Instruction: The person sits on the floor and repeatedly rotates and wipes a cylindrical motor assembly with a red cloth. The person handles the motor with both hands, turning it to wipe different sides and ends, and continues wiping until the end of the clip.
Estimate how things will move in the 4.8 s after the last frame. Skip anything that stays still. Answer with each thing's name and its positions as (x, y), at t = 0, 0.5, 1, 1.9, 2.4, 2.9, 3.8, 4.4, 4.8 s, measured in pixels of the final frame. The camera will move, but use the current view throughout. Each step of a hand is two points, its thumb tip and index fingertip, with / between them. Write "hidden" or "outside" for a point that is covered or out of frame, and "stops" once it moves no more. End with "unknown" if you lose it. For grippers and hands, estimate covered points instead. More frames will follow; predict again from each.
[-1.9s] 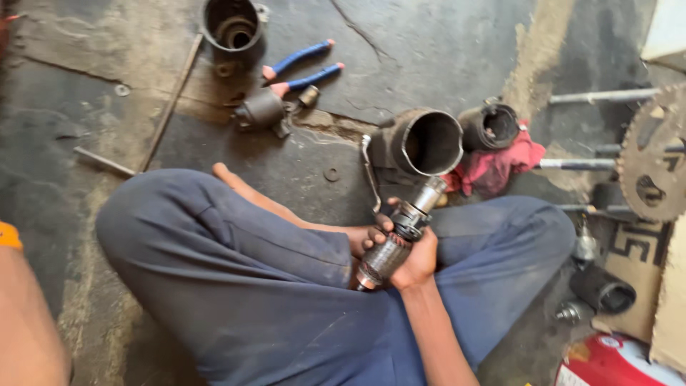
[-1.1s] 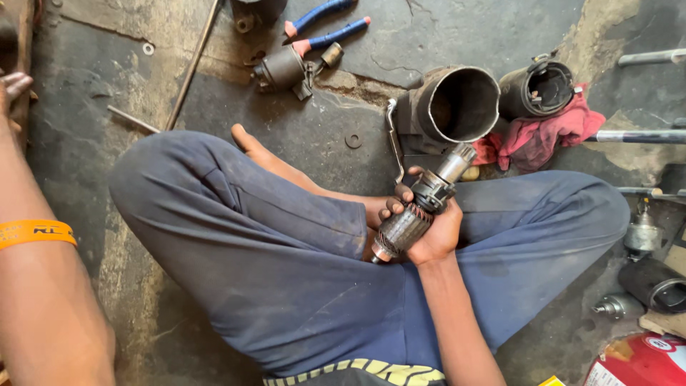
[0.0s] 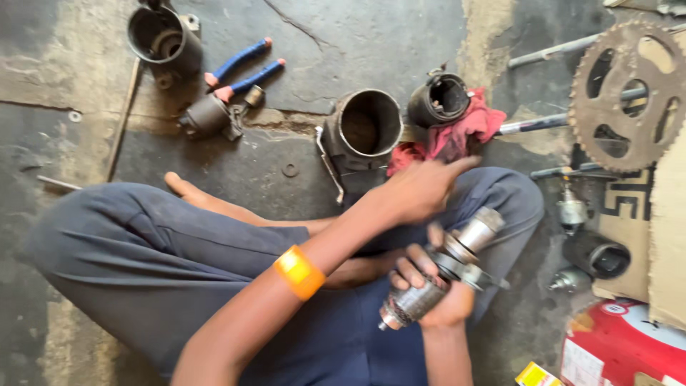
cylindrical metal motor armature: (441, 272) (461, 282) (453, 275) (420, 258) (423, 260) (395, 238) (285, 188) (285, 196) (292, 183)
stained red cloth: (459, 131) (434, 146) (353, 314) outside (202, 363) (359, 273) (313, 205) (309, 206) (318, 205)
left hand: (449, 186)/(469, 155) (457, 190)/(436, 192) (352, 299)/(336, 304) (88, 365)/(99, 348) outside (339, 286)/(343, 237) (276, 187)/(312, 177) (264, 183)/(291, 174) (293, 206)/(306, 200)
right hand: (459, 247)/(442, 251) (482, 262)/(460, 258) (478, 256)/(455, 248) (434, 231)/(404, 227) (440, 237)/(412, 233) (433, 212)/(394, 212) (443, 219)/(428, 200) (369, 264)/(358, 223) (374, 228)/(350, 222)

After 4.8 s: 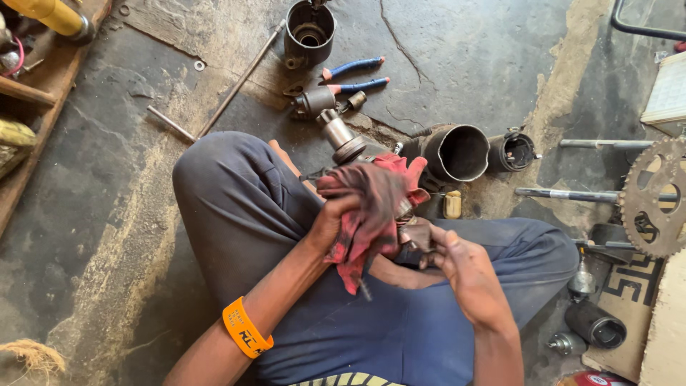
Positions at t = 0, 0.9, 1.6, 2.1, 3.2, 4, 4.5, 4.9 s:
cylindrical metal motor armature: (372, 180) (391, 194) (399, 204) (394, 202) (395, 203) (409, 214) (414, 217) (428, 219)
stained red cloth: (371, 208) (387, 226) (393, 241) (390, 237) (395, 237) (398, 254) (404, 256) (412, 259)
small piece of sandpaper: (415, 240) (429, 261) (407, 289) hidden (390, 295) hidden hidden hidden
left hand: (363, 200)/(376, 198) (375, 225)/(391, 224) (394, 242)/(403, 229) (392, 234)/(402, 216) (392, 226)/(402, 219) (406, 250)/(427, 231) (414, 254)/(429, 239) (421, 261)/(445, 247)
right hand: (443, 234)/(415, 226) (449, 245)/(409, 251) (414, 283)/(405, 284) (394, 281)/(387, 275) (407, 278)/(386, 285) (382, 290)/(380, 297) (390, 296)/(382, 300) (414, 308)/(397, 310)

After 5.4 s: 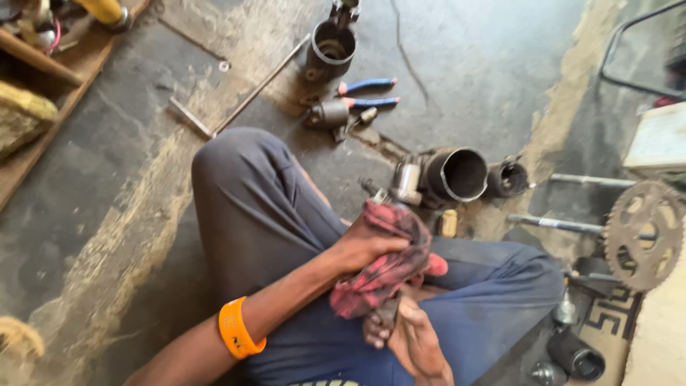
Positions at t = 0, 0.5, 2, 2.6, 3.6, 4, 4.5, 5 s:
cylindrical metal motor armature: (399, 231) (408, 232) (401, 222) (402, 229) (403, 233) (383, 232) (379, 222) (393, 223)
stained red cloth: (388, 259) (399, 264) (402, 257) (389, 268) (395, 271) (377, 263) (369, 249) (366, 254)
left hand: (411, 253)/(418, 245) (415, 258)/(422, 245) (422, 256)/(425, 230) (408, 268)/(410, 248) (412, 279)/(417, 244) (398, 255)/(404, 235) (363, 229)/(379, 226) (367, 250)/(385, 245)
right hand: (399, 306)/(383, 300) (383, 298)/(380, 300) (380, 293)/(376, 293) (365, 306)/(360, 305) (362, 305)/(353, 315) (360, 299)/(358, 306) (428, 295)/(413, 272) (446, 299)/(424, 272)

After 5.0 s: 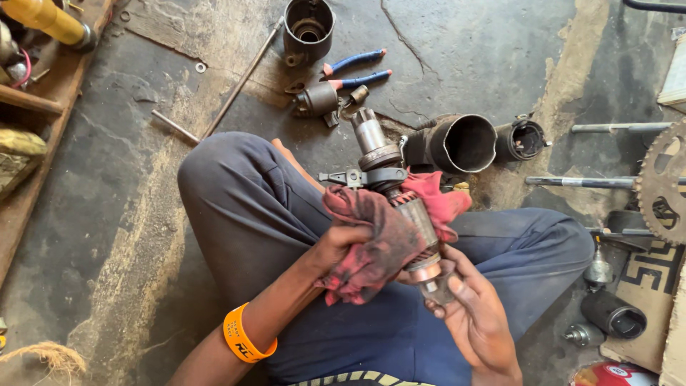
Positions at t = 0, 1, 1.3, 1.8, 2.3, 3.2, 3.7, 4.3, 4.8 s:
cylindrical metal motor armature: (398, 204) (382, 191) (396, 204) (394, 199) (388, 197) (381, 136) (386, 137) (390, 140) (380, 128)
stained red cloth: (373, 240) (385, 231) (392, 236) (395, 244) (389, 238) (389, 171) (390, 175) (398, 173) (391, 162)
small piece of sandpaper: (442, 285) (405, 283) (410, 297) hidden hidden hidden hidden hidden hidden
left hand: (372, 236)/(392, 228) (394, 228)/(397, 193) (393, 233)/(408, 210) (398, 245)/(404, 208) (400, 240)/(410, 216) (398, 163)/(403, 146) (400, 170)/(395, 142) (412, 174)/(400, 135) (400, 160)/(385, 128)
right hand: (463, 279)/(438, 251) (438, 260)/(405, 273) (429, 271)/(398, 294) (389, 279)/(390, 289) (372, 274)/(379, 273) (385, 202)/(388, 222) (384, 211)/(389, 217) (387, 202)/(380, 195) (369, 194)/(370, 200)

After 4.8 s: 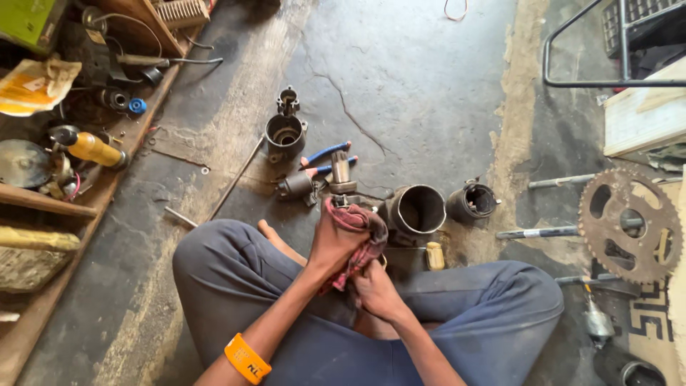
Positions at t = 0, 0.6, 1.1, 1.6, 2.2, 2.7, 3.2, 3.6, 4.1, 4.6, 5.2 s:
cylindrical metal motor armature: (348, 211) (359, 218) (364, 222) (362, 224) (367, 226) (365, 223) (367, 225) (363, 231) (364, 240) (371, 239) (376, 242)
stained red cloth: (359, 238) (365, 249) (370, 251) (368, 253) (371, 253) (369, 254) (372, 256) (368, 260) (372, 267) (362, 276) (377, 279)
small piece of sandpaper: hidden hidden hidden hidden (378, 297) (376, 300) hidden hidden hidden (428, 319) (455, 333)
left hand: (366, 235)/(351, 211) (373, 246)/(373, 223) (379, 247)/(380, 223) (380, 246)/(380, 227) (374, 245)/(380, 225) (372, 250)/(374, 222) (378, 253)/(378, 225) (376, 252)/(361, 218) (383, 260)/(358, 224) (357, 275)/(372, 252) (387, 277)/(392, 245)
right hand: (350, 269)/(352, 274) (354, 282)/(350, 284) (365, 279)/(365, 294) (367, 284)/(357, 290) (385, 286)/(377, 305) (387, 288)/(381, 311) (378, 303)/(372, 318) (364, 297)/(356, 302) (363, 300)/(361, 288) (419, 318)/(410, 307) (452, 330)/(455, 301)

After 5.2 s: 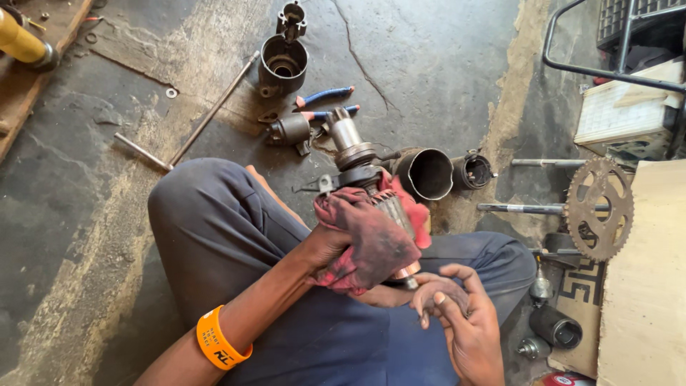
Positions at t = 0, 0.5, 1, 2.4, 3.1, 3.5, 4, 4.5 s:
cylindrical metal motor armature: (373, 198) (381, 206) (387, 202) (389, 220) (381, 207) (386, 212) (382, 206) (381, 208)
stained red cloth: (369, 238) (375, 236) (384, 239) (386, 251) (380, 242) (387, 251) (382, 242) (379, 240)
small piece of sandpaper: (439, 297) (438, 277) (422, 283) hidden hidden hidden hidden hidden
left hand: (382, 237)/(388, 203) (388, 224)/(396, 213) (385, 228)/(389, 212) (396, 249)/(406, 228) (395, 243)/(402, 218) (398, 246)/(395, 208) (395, 242)/(396, 212) (389, 241)/(385, 201)
right hand: (439, 295)/(442, 266) (443, 272)/(452, 260) (447, 296)/(438, 271) (394, 288)/(388, 305) (382, 273)/(378, 284) (374, 280)/(373, 273) (370, 275)/(364, 275) (367, 273)/(366, 274)

